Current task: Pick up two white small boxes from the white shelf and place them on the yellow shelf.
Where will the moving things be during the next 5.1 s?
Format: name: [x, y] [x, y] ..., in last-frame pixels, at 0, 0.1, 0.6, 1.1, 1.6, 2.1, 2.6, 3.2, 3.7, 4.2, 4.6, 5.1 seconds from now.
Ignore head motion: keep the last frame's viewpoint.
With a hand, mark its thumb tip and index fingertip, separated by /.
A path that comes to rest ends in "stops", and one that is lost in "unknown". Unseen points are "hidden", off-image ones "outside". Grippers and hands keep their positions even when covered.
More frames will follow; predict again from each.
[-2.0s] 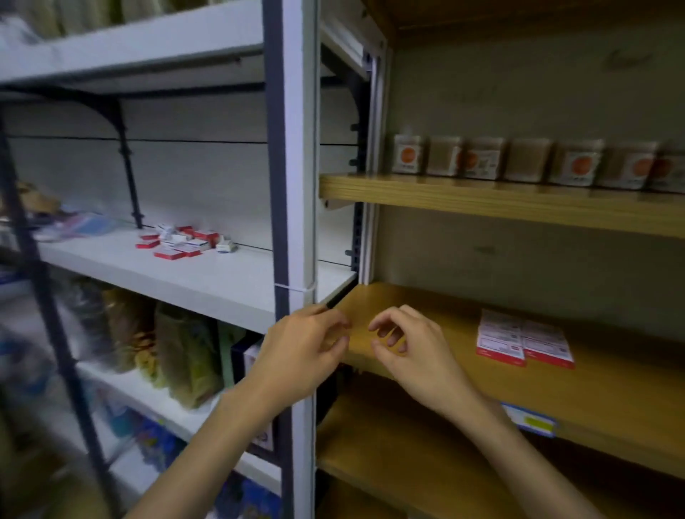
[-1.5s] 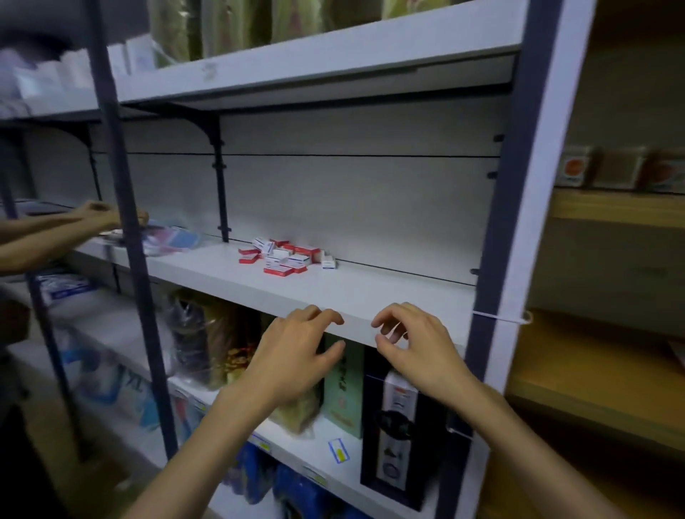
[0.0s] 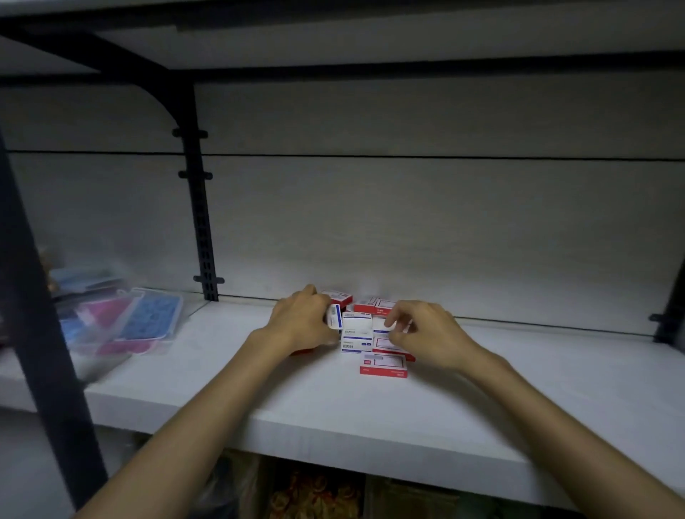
small white box with blue stripe: [335, 317] [333, 317] [298, 302] [274, 316] [256, 335] [252, 337] [308, 351] outside hidden hidden outside outside
small white box with blue stripe: [356, 339] [356, 339] [352, 341] [358, 340] [350, 346] [350, 327] [410, 365] outside hidden hidden outside outside
left hand: [345, 332]/[330, 310] [344, 335]/[333, 307] [305, 310]/[311, 293] [312, 341]/[305, 305] [306, 359]/[277, 332] [296, 361]/[280, 331] [348, 375]/[347, 336] outside unknown
right hand: [392, 333]/[388, 326] [389, 334]/[383, 327] [369, 335]/[363, 328] [349, 341]/[361, 326] [344, 359]/[349, 332] [344, 352]/[351, 319] [410, 391]/[413, 352] outside unknown

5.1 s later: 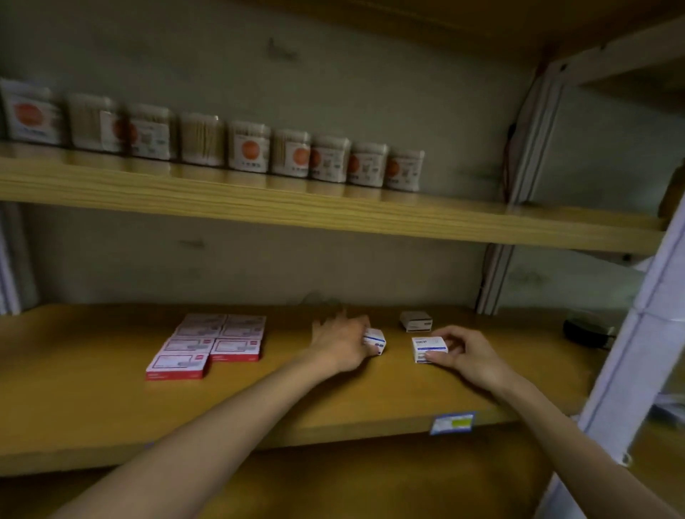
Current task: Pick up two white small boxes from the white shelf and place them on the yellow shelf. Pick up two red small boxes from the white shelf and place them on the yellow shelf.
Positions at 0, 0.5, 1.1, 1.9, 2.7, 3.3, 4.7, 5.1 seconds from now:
small white box with blue stripe: [375, 340] [397, 322] [398, 321] [391, 324] stops
small white box with blue stripe: [429, 349] [426, 336] stops
left hand: [379, 344]/[368, 328] [406, 329]/[387, 313] [398, 323]/[380, 303] [59, 413]/[70, 385] outside outside outside outside
right hand: [425, 356]/[427, 335] [425, 341]/[434, 321] [428, 334]/[436, 316] [124, 409]/[121, 391] outside outside outside outside

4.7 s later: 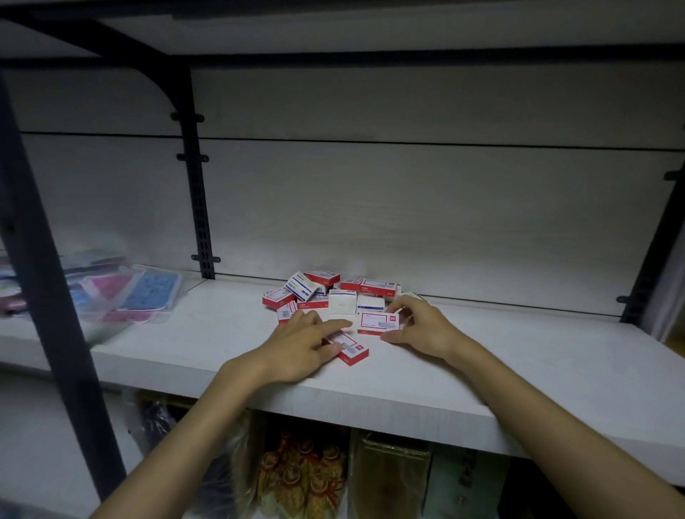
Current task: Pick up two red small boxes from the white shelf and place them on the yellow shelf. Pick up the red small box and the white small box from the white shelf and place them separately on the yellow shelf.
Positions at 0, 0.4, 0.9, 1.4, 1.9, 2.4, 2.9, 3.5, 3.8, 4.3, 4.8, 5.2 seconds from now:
small red and white box: [348, 348] [331, 335] [423, 312] outside outside outside outside outside outside outside hidden hidden
small red and white box: [378, 322] [382, 317] [487, 323] outside outside outside outside outside outside outside hidden hidden
left hand: [343, 340]/[351, 320] [341, 342]/[330, 323] [427, 330]/[425, 298] outside outside outside outside outside outside outside outside [597, 484]/[554, 434]
right hand: [380, 337]/[388, 316] [386, 335]/[391, 310] [490, 345]/[499, 311] outside outside outside outside outside outside outside outside [639, 439]/[617, 432]

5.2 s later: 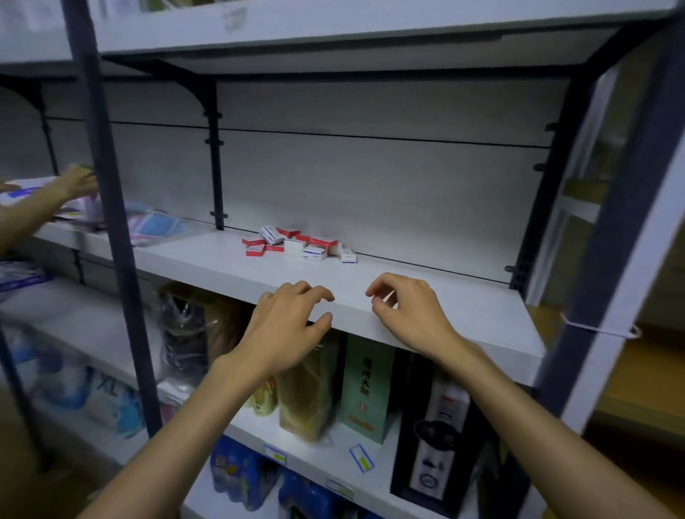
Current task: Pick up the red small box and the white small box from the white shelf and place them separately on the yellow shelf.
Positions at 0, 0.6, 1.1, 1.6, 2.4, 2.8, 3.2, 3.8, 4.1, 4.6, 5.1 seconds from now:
small red and white box: [255, 250] hidden hidden [247, 250] [238, 252] [239, 249] [229, 249] [241, 248] [241, 251] [290, 253] [504, 368]
small white box with blue stripe: [348, 256] [345, 255] [343, 254] [349, 257] [318, 255] [314, 254] [313, 253] [322, 244] [331, 247] [357, 264] [597, 392]
left hand: [333, 308]/[333, 292] [263, 255]/[264, 256] [264, 245]/[251, 245] [245, 256]/[246, 243] [244, 259]/[242, 242] [239, 263]/[243, 242] [241, 240]/[239, 237] [242, 252]/[245, 241] [240, 261]/[240, 247] [287, 266]/[289, 248] [504, 401]/[509, 358]
right hand: [376, 299]/[366, 295] [326, 257]/[322, 254] [339, 253]/[352, 245] [335, 259]/[354, 255] [307, 259]/[315, 246] [304, 261]/[310, 245] [302, 259]/[308, 245] [315, 242]/[313, 239] [326, 241]/[325, 238] [336, 268]/[349, 254] [572, 406]/[585, 371]

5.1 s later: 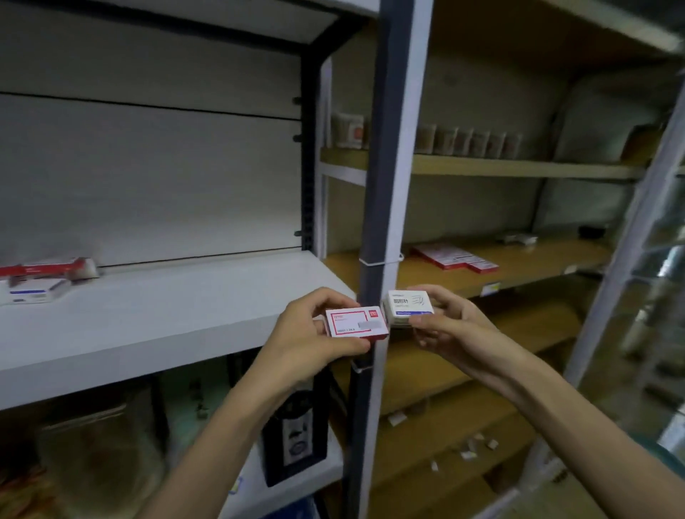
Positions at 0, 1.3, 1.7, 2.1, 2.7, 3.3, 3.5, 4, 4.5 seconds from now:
small red and white box: [356, 322] [461, 271] [465, 267] hidden hidden [465, 269] stops
small white box with blue stripe: [409, 307] [544, 253] [537, 252] [528, 243] hidden hidden hidden hidden hidden
left hand: [366, 348]/[357, 312] [476, 270]/[459, 259] [481, 264]/[465, 248] [502, 254]/[493, 247] [505, 248]/[494, 246] [468, 286]/[454, 278] [438, 308]/[419, 298] [237, 326]/[221, 306] outside
right hand: [408, 326]/[399, 296] [545, 260]/[537, 246] [539, 254]/[535, 246] [529, 247]/[525, 236] [523, 246]/[514, 239] [479, 279]/[469, 274] [445, 300]/[433, 293] [275, 314]/[256, 303] [93, 278]/[85, 265]

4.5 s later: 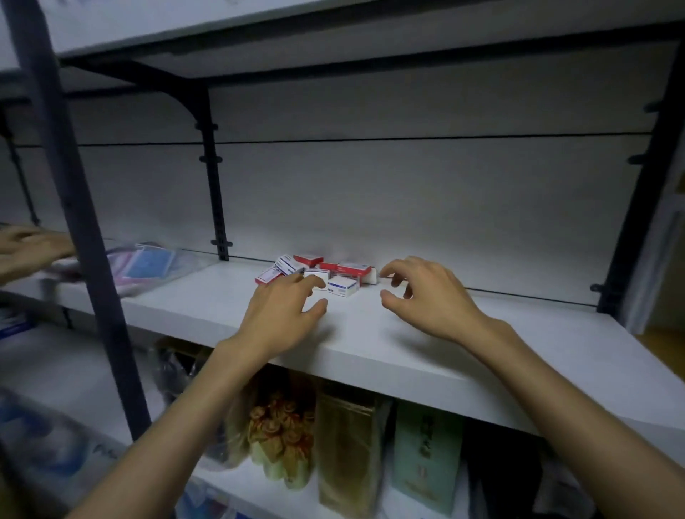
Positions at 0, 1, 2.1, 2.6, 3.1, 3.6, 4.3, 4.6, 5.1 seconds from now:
small white box with blue stripe: [288, 264] [289, 267] [291, 260] [373, 314] outside outside outside outside outside
small red and white box: [354, 269] [347, 266] [343, 254] [415, 325] outside hidden outside outside outside
left hand: [324, 297]/[323, 283] [289, 273]/[287, 255] [287, 278]/[288, 255] [364, 340]/[377, 303] outside outside outside outside outside
right hand: [383, 293]/[379, 279] [357, 266]/[370, 254] [349, 269]/[359, 251] [424, 351]/[440, 319] outside outside outside outside outside

